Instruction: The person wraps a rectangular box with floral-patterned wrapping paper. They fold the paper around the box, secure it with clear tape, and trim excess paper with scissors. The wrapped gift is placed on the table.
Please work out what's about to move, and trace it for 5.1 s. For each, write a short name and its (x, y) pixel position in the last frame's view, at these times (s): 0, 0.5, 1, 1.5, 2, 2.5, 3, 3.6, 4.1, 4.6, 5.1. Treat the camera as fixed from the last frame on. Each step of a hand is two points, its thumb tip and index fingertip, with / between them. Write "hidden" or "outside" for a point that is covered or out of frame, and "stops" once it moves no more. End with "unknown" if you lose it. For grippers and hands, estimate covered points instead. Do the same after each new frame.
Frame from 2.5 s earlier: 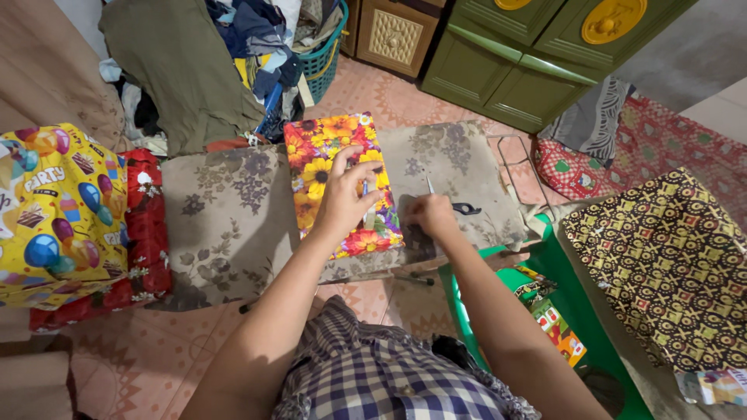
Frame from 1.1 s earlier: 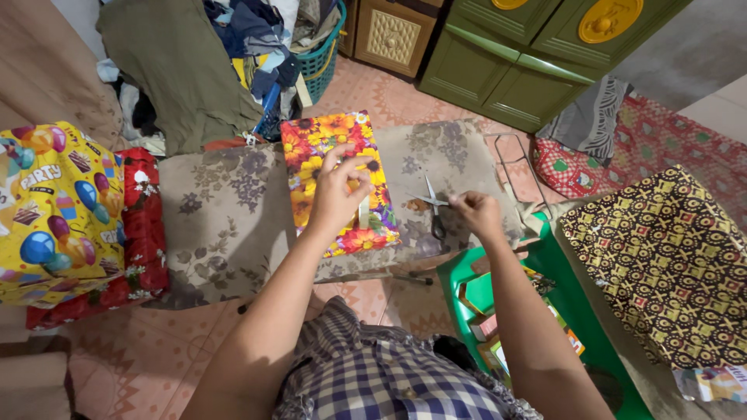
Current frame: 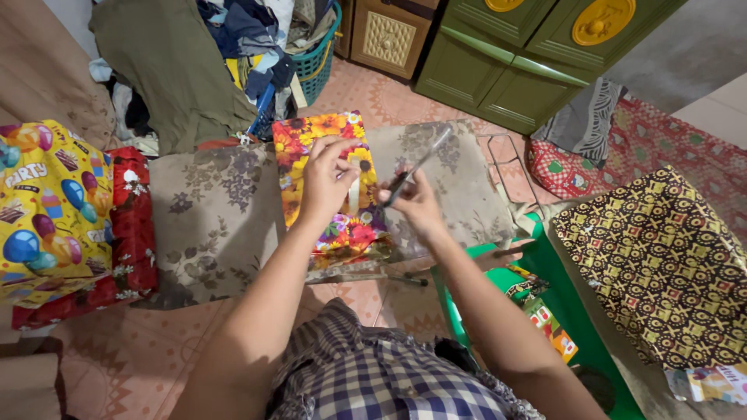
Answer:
black-handled scissors: (409, 174) (366, 180) (369, 175) (402, 184) (396, 178) (422, 182) (422, 202) stops
roll of clear tape: (354, 197) (349, 199) (356, 205) (355, 200) (356, 198) (358, 197) (359, 199) (355, 191) (401, 178) (420, 179) (444, 196)
left hand: (356, 172)/(357, 141) (356, 167)/(348, 139) (358, 173)/(359, 145) (356, 178)/(370, 146) (360, 177)/(373, 143) (361, 177)/(370, 144) (369, 185)/(362, 161) (354, 167)/(351, 165) (357, 163)/(352, 162) (329, 158)/(346, 142) (340, 171)/(351, 158)
right hand: (383, 196)/(397, 173) (354, 192)/(366, 174) (352, 193)/(359, 168) (403, 212)/(399, 179) (414, 199)/(399, 176) (432, 193)/(421, 171) (434, 209)/(436, 197) (350, 202)/(351, 200) (387, 185)/(397, 183) (415, 183)/(421, 179) (380, 191)/(383, 192)

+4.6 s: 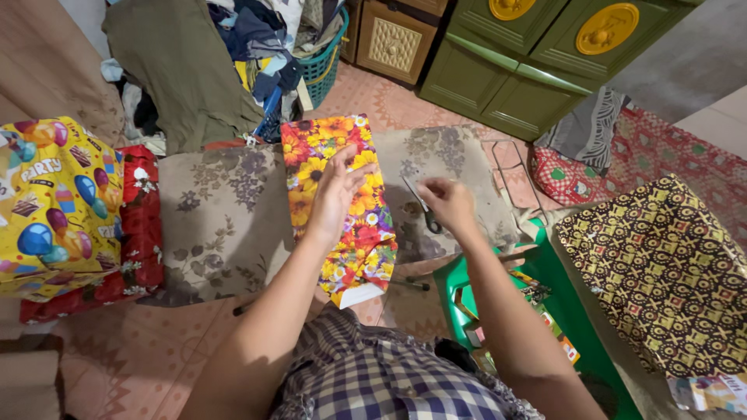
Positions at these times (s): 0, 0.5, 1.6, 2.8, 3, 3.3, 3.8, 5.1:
box wrapped in floral paper: (336, 190) (336, 190) (336, 190) (334, 187) (335, 188) (332, 187) (322, 177) (321, 173)
roll of clear tape: (425, 184) (447, 202) stops
left hand: (335, 162)/(352, 147) (346, 175)/(357, 162) (349, 266)/(346, 246) (372, 258)/(366, 261) (371, 260)/(361, 258) (371, 271)/(363, 266) (359, 251)/(355, 237) (303, 243)/(297, 217)
right hand: (420, 188)/(425, 185) (385, 196)/(387, 197) (397, 239)/(412, 207) (387, 247)/(406, 210) (385, 246)/(407, 210) (382, 250)/(408, 211) (369, 236)/(369, 200) (358, 243)/(359, 199)

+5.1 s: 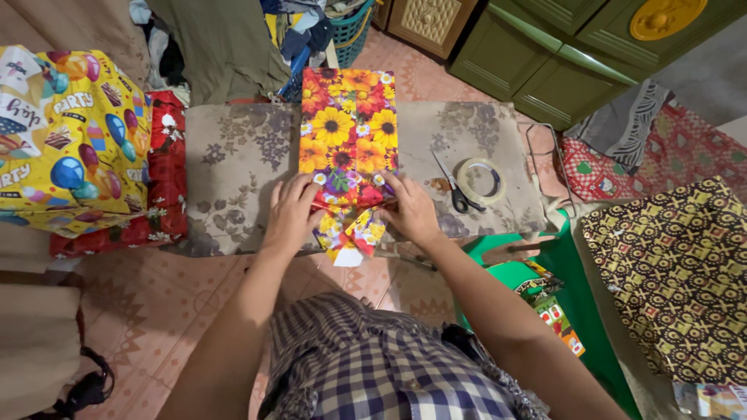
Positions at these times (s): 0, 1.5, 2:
left hand: (322, 212)/(318, 184) (332, 215)/(331, 205) (346, 212)/(335, 207)
right hand: (378, 217)/(384, 171) (390, 228)/(391, 201) (388, 204)/(397, 171)

